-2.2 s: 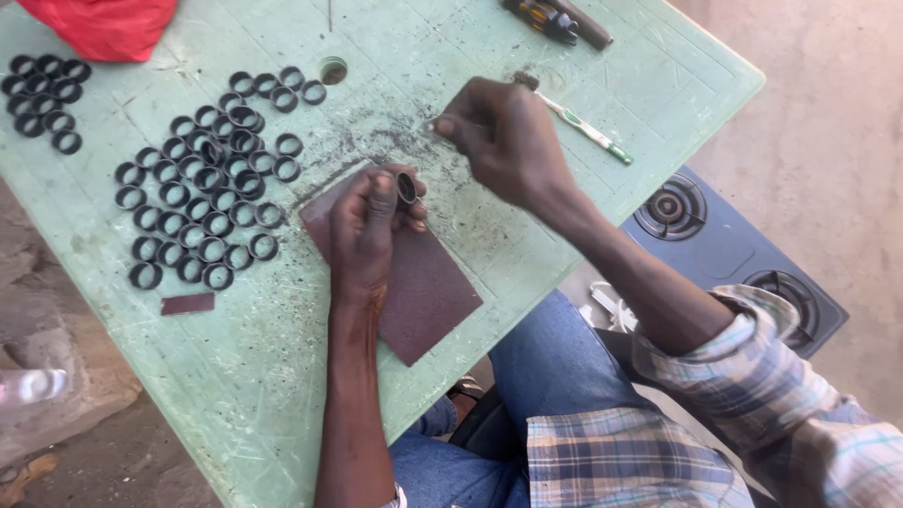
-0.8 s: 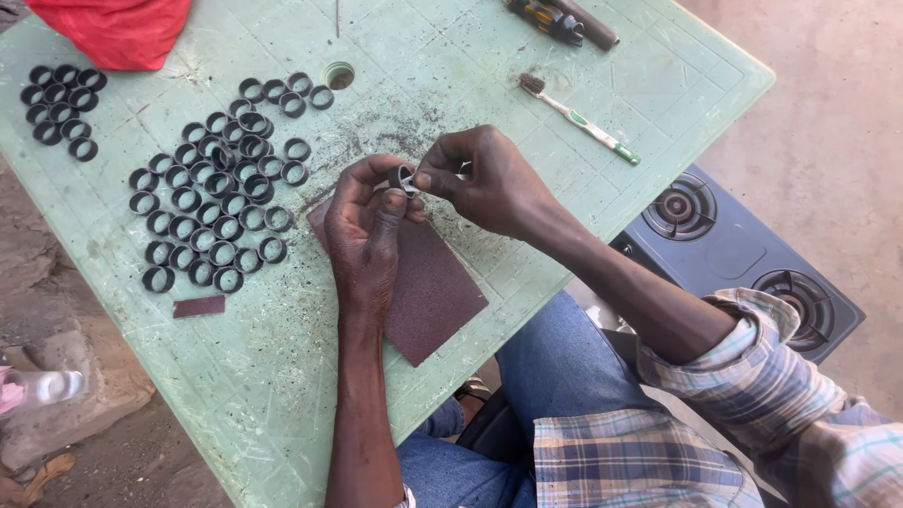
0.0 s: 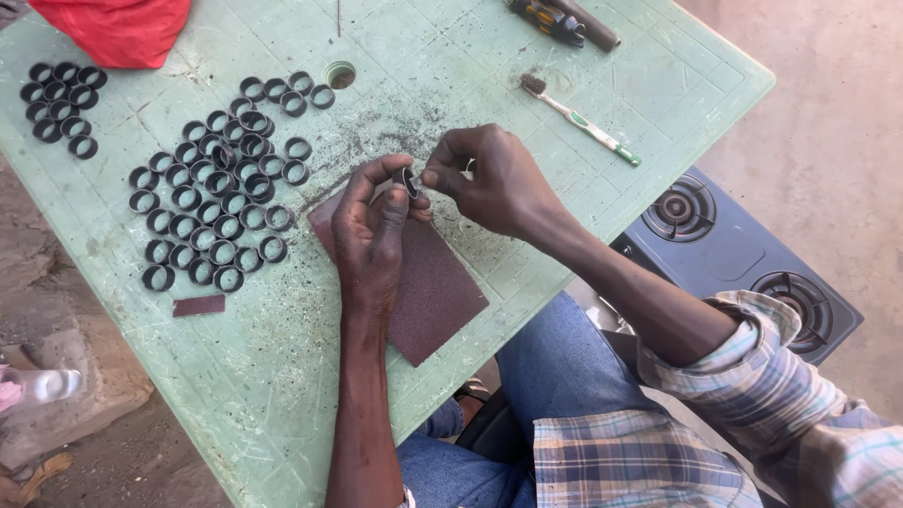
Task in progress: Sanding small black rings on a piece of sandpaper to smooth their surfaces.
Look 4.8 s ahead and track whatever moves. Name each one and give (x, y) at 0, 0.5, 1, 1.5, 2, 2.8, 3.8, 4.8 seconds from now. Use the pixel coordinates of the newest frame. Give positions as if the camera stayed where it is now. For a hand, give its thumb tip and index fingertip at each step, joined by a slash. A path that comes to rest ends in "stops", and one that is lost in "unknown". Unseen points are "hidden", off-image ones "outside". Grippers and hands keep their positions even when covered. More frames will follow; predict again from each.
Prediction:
small black ring: (408, 181) (407, 188) (407, 189) (393, 181) (401, 185) (383, 172) (395, 184) (403, 186)
thin metal blade: (418, 181) (414, 184) (417, 183) (406, 166) (394, 148) (406, 182) (412, 193) (418, 192)
left hand: (408, 188)/(409, 164) (404, 188)/(416, 179) (393, 186)/(415, 180) (395, 198)/(381, 165) (400, 199)/(392, 170) (387, 194)/(363, 157) (408, 199)/(392, 162) (420, 207)/(397, 163)
right hand: (429, 176)/(433, 179) (428, 173)/(435, 181) (425, 178)/(433, 183) (417, 196)/(412, 180) (417, 173)/(418, 159) (424, 199)/(423, 180) (429, 205)/(415, 194) (430, 192)/(427, 202)

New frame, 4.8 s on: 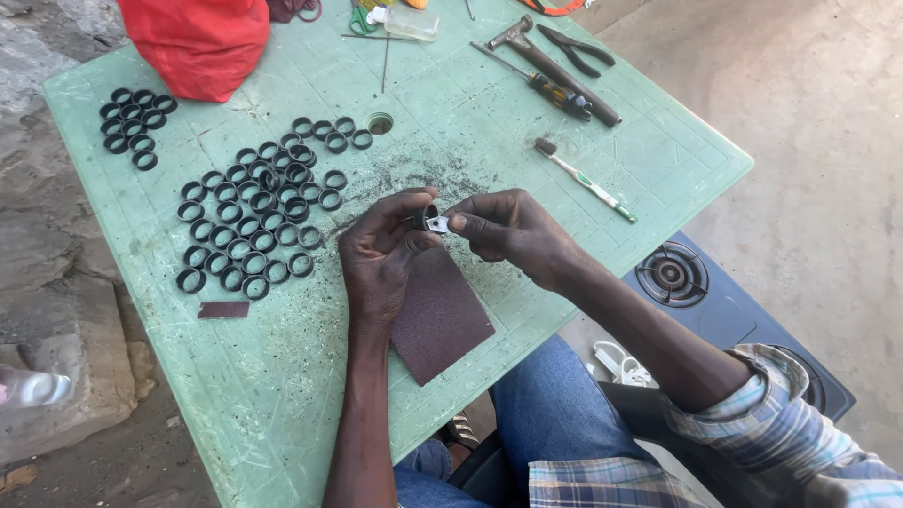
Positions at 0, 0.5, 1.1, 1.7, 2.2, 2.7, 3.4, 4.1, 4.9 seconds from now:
small black ring: (427, 217) (438, 233) (442, 228) stops
thin metal blade: (439, 224) (448, 238) (451, 230) (450, 233) (453, 228) (450, 232) (456, 232) (456, 240) (449, 231)
left hand: (440, 237)/(425, 197) (452, 246)/(438, 214) (456, 243)/(443, 213) (455, 245)/(440, 209) (448, 235)/(446, 214) (449, 228)/(453, 219) (463, 244)/(453, 210) (453, 239)/(450, 210) (442, 231)/(443, 207)
right hand: (451, 224)/(445, 235) (455, 231)/(453, 247) (453, 230)/(456, 232) (456, 231)/(459, 239) (463, 228)/(464, 225) (457, 235)/(460, 241) (463, 233)/(464, 237) (461, 240)/(465, 251) (459, 235)/(464, 237)

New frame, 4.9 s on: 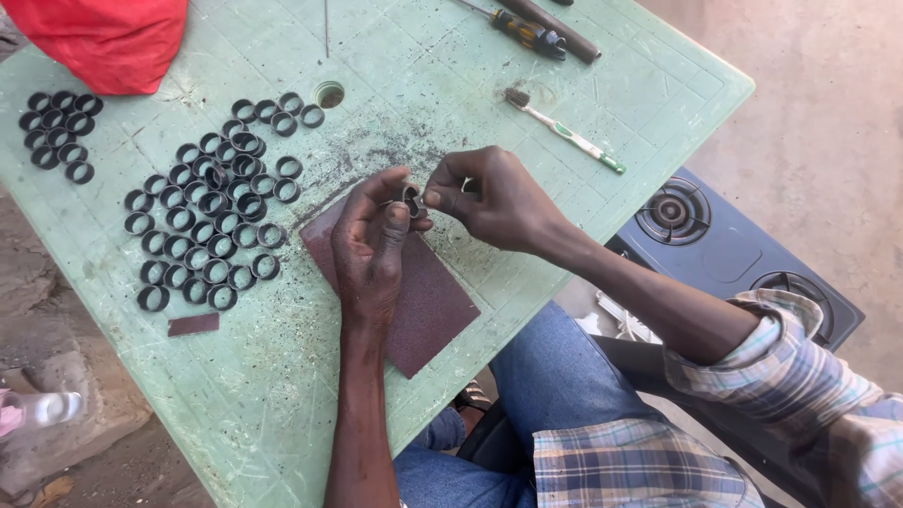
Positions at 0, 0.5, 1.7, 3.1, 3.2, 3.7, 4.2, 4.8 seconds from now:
small black ring: (412, 200) (408, 203) (410, 207) (410, 199) (410, 199) (406, 202) (407, 192) (393, 197)
left hand: (408, 205)/(407, 175) (416, 215)/(412, 185) (402, 205)/(415, 189) (404, 202)/(424, 192) (409, 206)/(414, 186) (386, 197)/(423, 197) (408, 210)/(395, 181) (399, 216)/(378, 184)
right hand: (432, 204)/(439, 204) (424, 204)/(432, 212) (428, 199)/(439, 203) (420, 191)/(441, 194) (425, 192)/(444, 195) (421, 193)/(436, 190) (423, 198)/(424, 197) (417, 215)/(408, 207)

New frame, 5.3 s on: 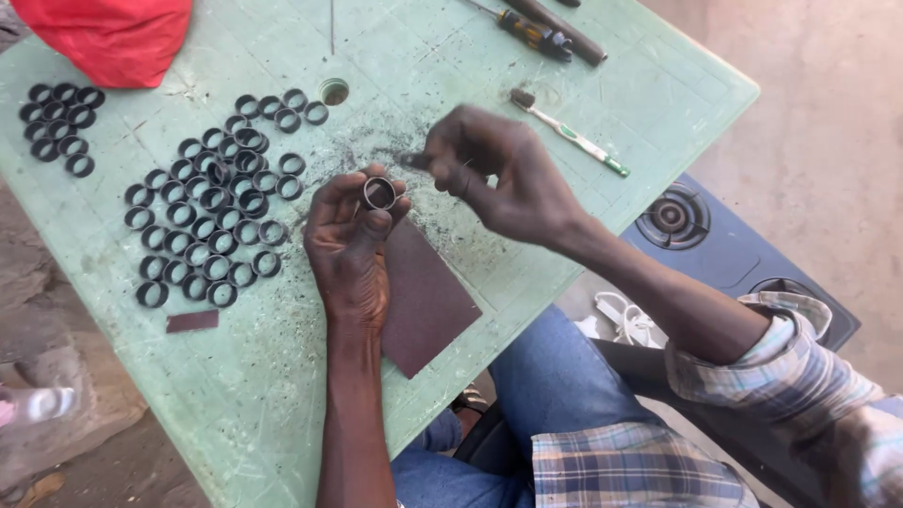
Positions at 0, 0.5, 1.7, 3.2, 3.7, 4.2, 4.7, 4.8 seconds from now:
small black ring: (378, 193) (393, 197) (398, 198) (386, 191) (377, 201) (360, 212) (421, 230) (412, 237)
thin metal blade: (413, 161) (409, 194) hidden hidden (447, 154) (468, 192) hidden hidden
left hand: (385, 212)/(361, 179) (408, 216)/(384, 173) (400, 214)/(389, 182) (389, 211)/(387, 173) (379, 211)/(379, 187) (361, 202)/(374, 187) (418, 227)/(429, 251) (412, 235)/(437, 263)
right hand: (433, 184)/(434, 179) (417, 210)/(413, 197) (415, 197)/(414, 185) (425, 196)/(436, 185) (461, 167)/(466, 162) (464, 179)/(464, 165) (438, 238)/(429, 227) (435, 255)/(422, 242)

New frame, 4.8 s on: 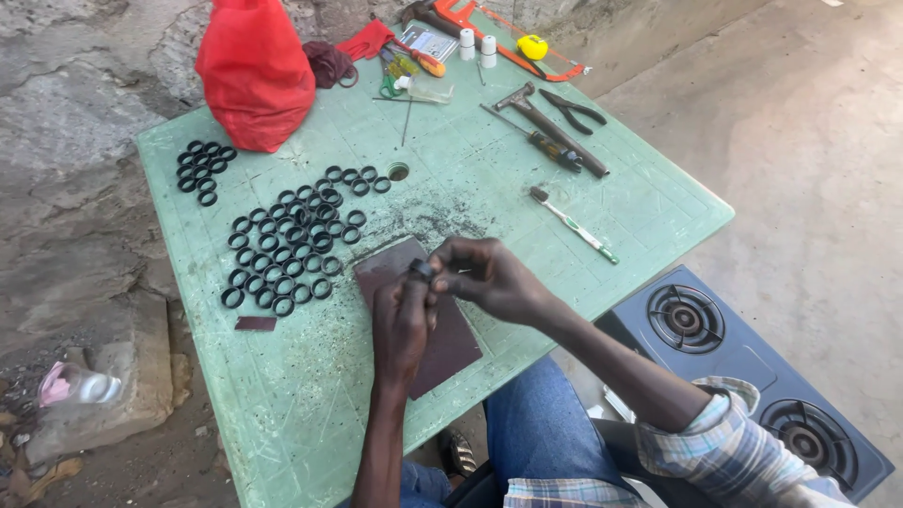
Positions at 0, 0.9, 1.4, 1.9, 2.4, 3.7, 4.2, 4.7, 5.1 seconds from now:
small black ring: (422, 270) (394, 309) (258, 258) (186, 231) (174, 212) stops
large bunch of black rings: (289, 248) (289, 248) (289, 248) (289, 248) (289, 248) (275, 276) (287, 280) (272, 290) (272, 290)
left hand: (423, 272)/(439, 298) (408, 309)/(409, 285) (404, 318)/(393, 290) (199, 242)/(169, 220) (221, 266)/(195, 246) (323, 202)/(315, 178) (298, 223)/(282, 203) (395, 203)/(386, 174) (337, 204)/(332, 175)
right hand: (437, 287)/(430, 279) (419, 316)/(418, 319) (447, 290)/(440, 297) (486, 232)/(482, 220) (487, 234)/(485, 224) (490, 230)/(486, 226) (490, 227)/(487, 224) stops

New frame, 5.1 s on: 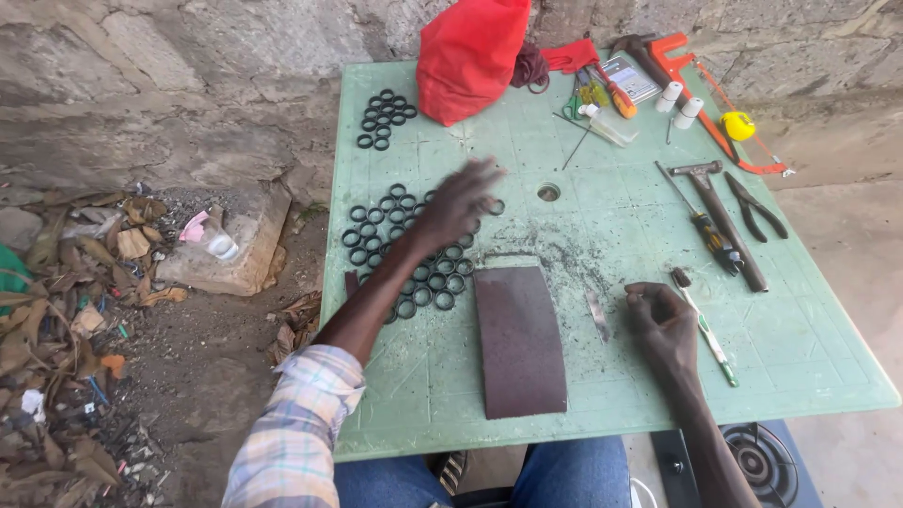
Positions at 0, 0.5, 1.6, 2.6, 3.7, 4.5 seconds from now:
left hand: (494, 204)/(502, 175) (321, 130)/(330, 120) (345, 119)/(359, 113) (384, 168)/(379, 133) (379, 166)/(364, 125) (382, 170)/(375, 124)
right hand: (632, 300)/(629, 294) (642, 302)/(630, 302) (404, 148)/(400, 133) (405, 155)/(399, 140) (398, 124)/(384, 125) (405, 159)/(401, 135)

